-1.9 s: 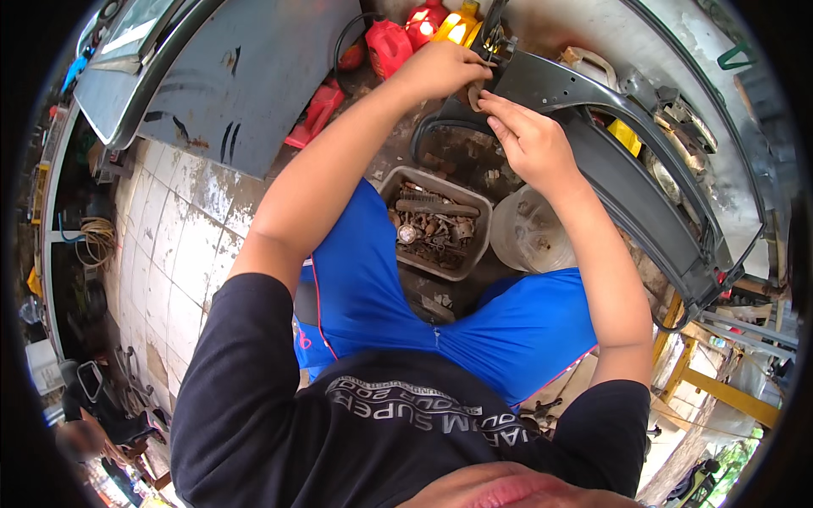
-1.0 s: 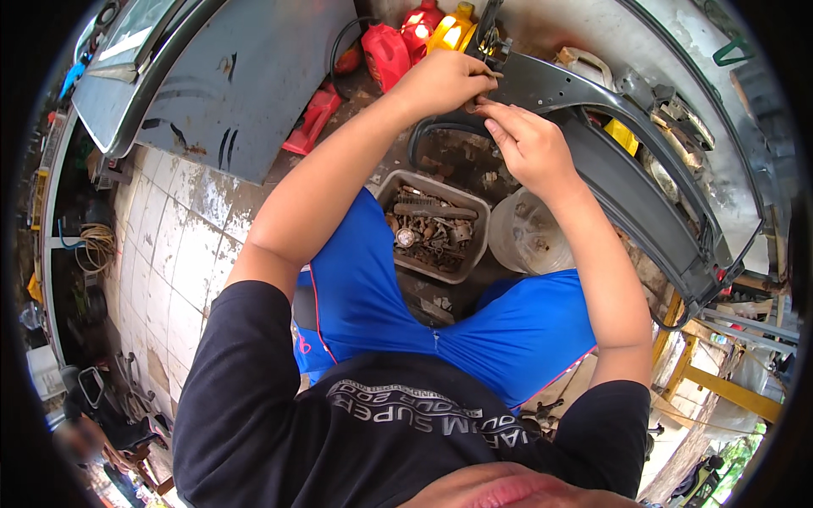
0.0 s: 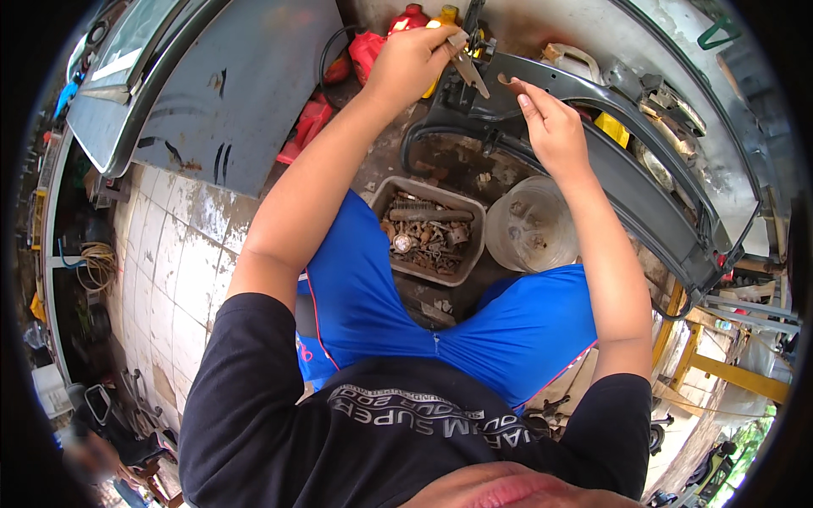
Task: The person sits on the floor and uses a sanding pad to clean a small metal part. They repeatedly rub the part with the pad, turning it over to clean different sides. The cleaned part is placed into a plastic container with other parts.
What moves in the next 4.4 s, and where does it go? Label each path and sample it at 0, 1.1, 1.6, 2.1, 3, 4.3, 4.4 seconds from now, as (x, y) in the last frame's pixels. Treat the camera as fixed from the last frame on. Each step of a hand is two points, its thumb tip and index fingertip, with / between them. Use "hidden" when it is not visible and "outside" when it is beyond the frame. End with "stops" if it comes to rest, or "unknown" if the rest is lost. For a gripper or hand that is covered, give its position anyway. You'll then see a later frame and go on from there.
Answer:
small bent metal bracket: (466, 66) (486, 131) (502, 106) (496, 108) (481, 87) (493, 101) (496, 103)
reddish-brown sanding pad: (509, 84) (491, 101) (512, 131) (514, 103) (505, 105) (512, 102) (505, 107)
left hand: (461, 44)/(456, 31) (493, 120)/(488, 136) (499, 122)/(486, 102) (500, 117)/(480, 125) (478, 89)/(474, 103) (491, 102)/(478, 98) (490, 102)/(480, 94)
right hand: (520, 97)/(516, 81) (493, 107)/(493, 96) (511, 107)/(508, 110) (516, 93)/(516, 93) (512, 100)/(502, 81) (529, 107)/(517, 89) (517, 107)/(503, 96)

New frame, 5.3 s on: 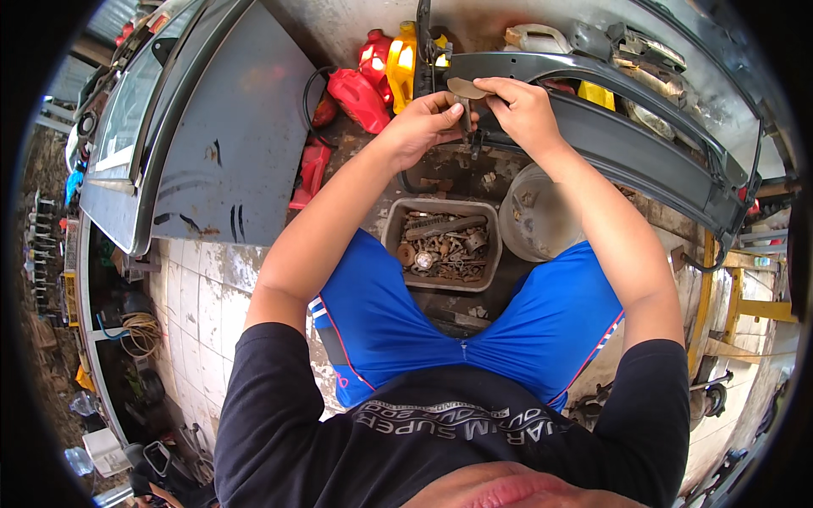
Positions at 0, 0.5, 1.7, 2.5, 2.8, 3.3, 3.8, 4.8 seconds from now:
small bent metal bracket: (465, 114) (458, 110) (451, 109) (454, 109) (455, 108) (457, 85) (460, 91) (497, 108)
reddish-brown sanding pad: (467, 89) (454, 90) (452, 86) (451, 83) (451, 85) (488, 92) (499, 98) (486, 87)
left hand: (460, 104)/(471, 108) (457, 107)/(463, 107) (455, 104)/(463, 106) (456, 102)/(462, 104) (455, 104)/(463, 106) (448, 95)/(456, 94) (454, 101)/(461, 104) (476, 124)/(459, 104)
right hand: (487, 95)/(478, 80) (484, 104)/(460, 85) (482, 106)/(452, 89) (486, 97)/(457, 81) (483, 100)/(458, 82) (504, 93)/(484, 77) (508, 92)/(494, 77) (503, 98)/(492, 76)

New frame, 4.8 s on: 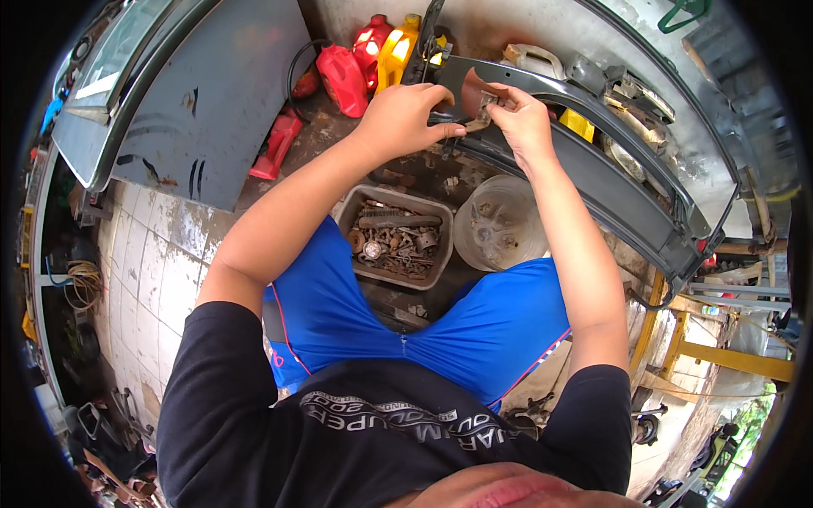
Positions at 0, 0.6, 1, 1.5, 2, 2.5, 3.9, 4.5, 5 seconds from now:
small bent metal bracket: (481, 114) (451, 112) (455, 110) (458, 123) (454, 111) (449, 101) (433, 111) (443, 101) (442, 103)
reddish-brown sanding pad: (475, 93) (481, 104) (467, 122) (474, 130) (461, 95) (453, 86) (441, 90) (450, 84) (448, 85)
left hand: (458, 125)/(446, 102) (451, 119)/(451, 128) (444, 118)/(438, 110) (457, 142)/(440, 147) (454, 120)/(450, 128) (450, 107)/(454, 115) (442, 109)/(444, 117) stops
right hand: (490, 107)/(484, 84) (491, 98)/(487, 91) (465, 111)/(460, 112) (468, 129)/(471, 118) (469, 112)/(468, 97) (464, 103)/(462, 87) (466, 110)/(451, 84) stops

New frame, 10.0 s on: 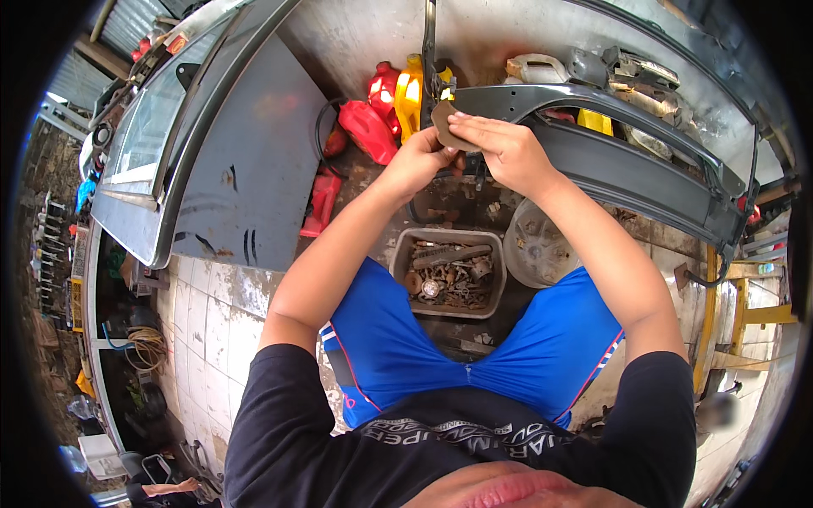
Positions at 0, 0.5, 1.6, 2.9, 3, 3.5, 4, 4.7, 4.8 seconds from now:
small bent metal bracket: (451, 149) (458, 132) (480, 150) (461, 147) (462, 142) (461, 137) (462, 143) (461, 141) (459, 134)
reddish-brown sanding pad: (448, 126) (468, 114) (479, 125) (459, 131) stops
left hand: (457, 144)/(462, 150) (456, 141)/(460, 149) (484, 166)/(484, 177) (467, 143)/(474, 154) (467, 142)/(473, 154) stops
right hand: (479, 137)/(455, 120) (489, 131)/(471, 115) (488, 141)/(481, 128) (473, 141)/(466, 128) (472, 138)/(464, 124) stops

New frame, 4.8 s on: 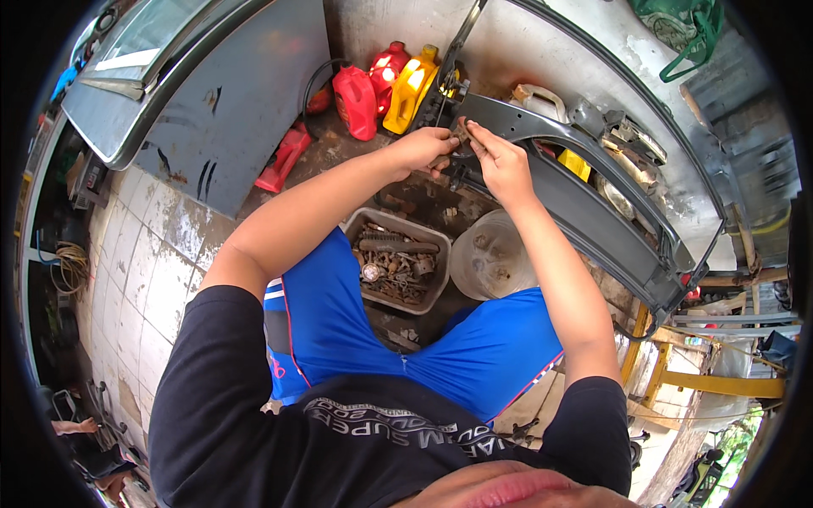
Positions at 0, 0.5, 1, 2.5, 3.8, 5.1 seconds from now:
small bent metal bracket: (459, 137) (458, 148) (458, 141) (471, 161) (468, 169) (463, 159)
reddish-brown sanding pad: (465, 128) (463, 133) (467, 135) (494, 153) (499, 168) (476, 161)
left hand: (460, 144)/(461, 154) (461, 142)/(463, 153) (462, 144)/(464, 156) (478, 151)/(469, 154) (470, 156)/(470, 173) (462, 124)/(466, 159)
right hand: (476, 145)/(471, 126) (475, 143)/(471, 123) (477, 146)/(469, 126) (499, 140)/(494, 129) (498, 147)/(490, 136) (483, 162)/(469, 150)

